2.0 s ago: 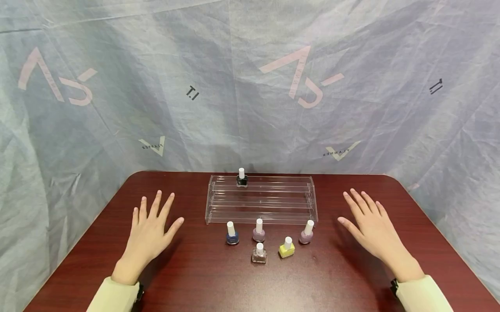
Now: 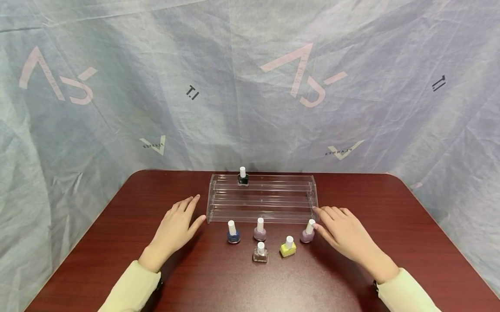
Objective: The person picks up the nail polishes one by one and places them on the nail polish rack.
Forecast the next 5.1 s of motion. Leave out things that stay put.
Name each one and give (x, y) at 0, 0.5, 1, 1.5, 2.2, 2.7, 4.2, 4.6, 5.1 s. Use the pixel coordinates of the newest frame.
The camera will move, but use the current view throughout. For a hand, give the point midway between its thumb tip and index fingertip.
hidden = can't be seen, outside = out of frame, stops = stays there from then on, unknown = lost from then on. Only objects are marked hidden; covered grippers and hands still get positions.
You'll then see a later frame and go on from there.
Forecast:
lilac nail polish bottle: (309, 233) (309, 233) (309, 233) (309, 233) (308, 234) (307, 234) (306, 217) (304, 210) (298, 203)
left hand: (201, 207) (208, 206) (212, 205) stops
right hand: (314, 218) (310, 220) (308, 223) (309, 227) (311, 229) (311, 229) (311, 212) (308, 206) (303, 196)

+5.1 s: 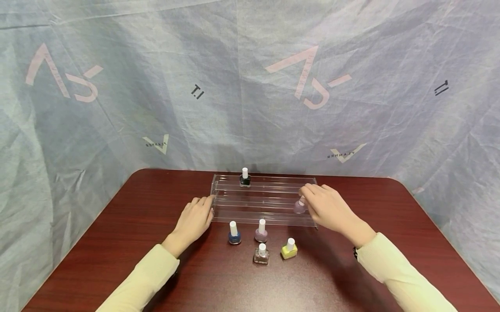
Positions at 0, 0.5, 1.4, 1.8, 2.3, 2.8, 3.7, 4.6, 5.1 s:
lilac nail polish bottle: (301, 205) (296, 198) (290, 187) (287, 183) (284, 179) (282, 177) stops
right hand: (306, 198) (302, 193) (295, 182) (293, 177) (288, 172) (285, 170) (283, 173) (279, 171) (280, 171)

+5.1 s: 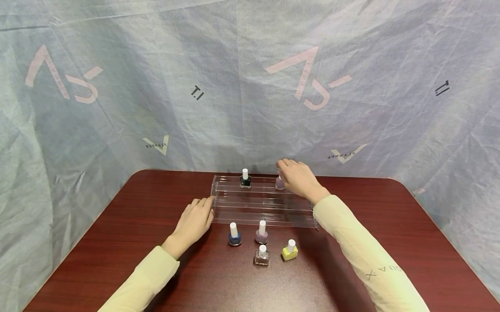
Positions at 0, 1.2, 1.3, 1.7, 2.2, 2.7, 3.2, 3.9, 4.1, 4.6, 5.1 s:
right hand: (280, 171) (280, 168) (280, 167) (282, 169) (288, 179) (287, 193) (287, 206) (284, 221) (284, 225) (283, 236) (287, 246)

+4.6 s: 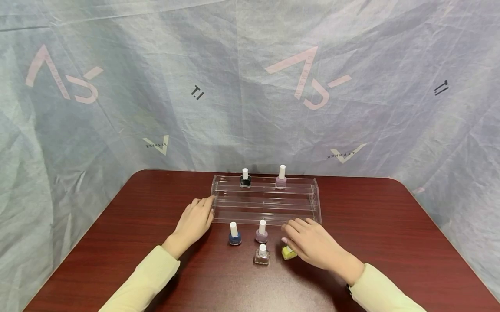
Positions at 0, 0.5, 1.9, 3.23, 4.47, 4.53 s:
yellow nail polish bottle: (288, 252) (288, 252) (287, 247) (279, 224) (262, 203) (261, 202)
right hand: (283, 236) (287, 245) (292, 246) (283, 220) (264, 199) (263, 199)

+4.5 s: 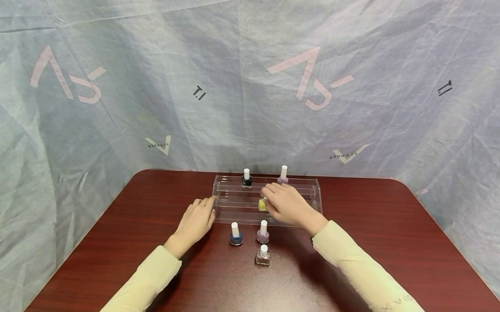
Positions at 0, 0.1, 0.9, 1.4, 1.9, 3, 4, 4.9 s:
yellow nail polish bottle: (263, 204) (263, 203) (255, 196) (249, 195) (245, 196) stops
right hand: (266, 200) (265, 199) (257, 192) (250, 190) (246, 192) (244, 194) (244, 189) (254, 193)

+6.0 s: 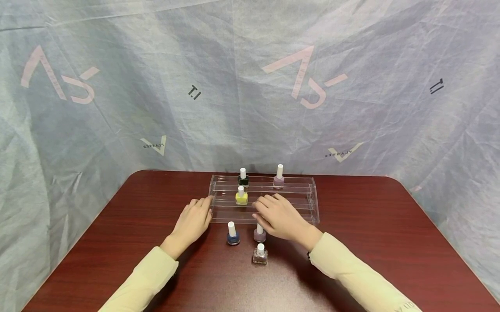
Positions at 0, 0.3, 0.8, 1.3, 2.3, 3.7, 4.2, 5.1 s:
mauve nail polish bottle: (259, 233) (259, 233) (259, 233) (259, 233) (259, 234) (267, 220) (272, 209) (278, 195)
right hand: (255, 212) (255, 218) (256, 225) (258, 226) (257, 228) (269, 215) (273, 204) (280, 189)

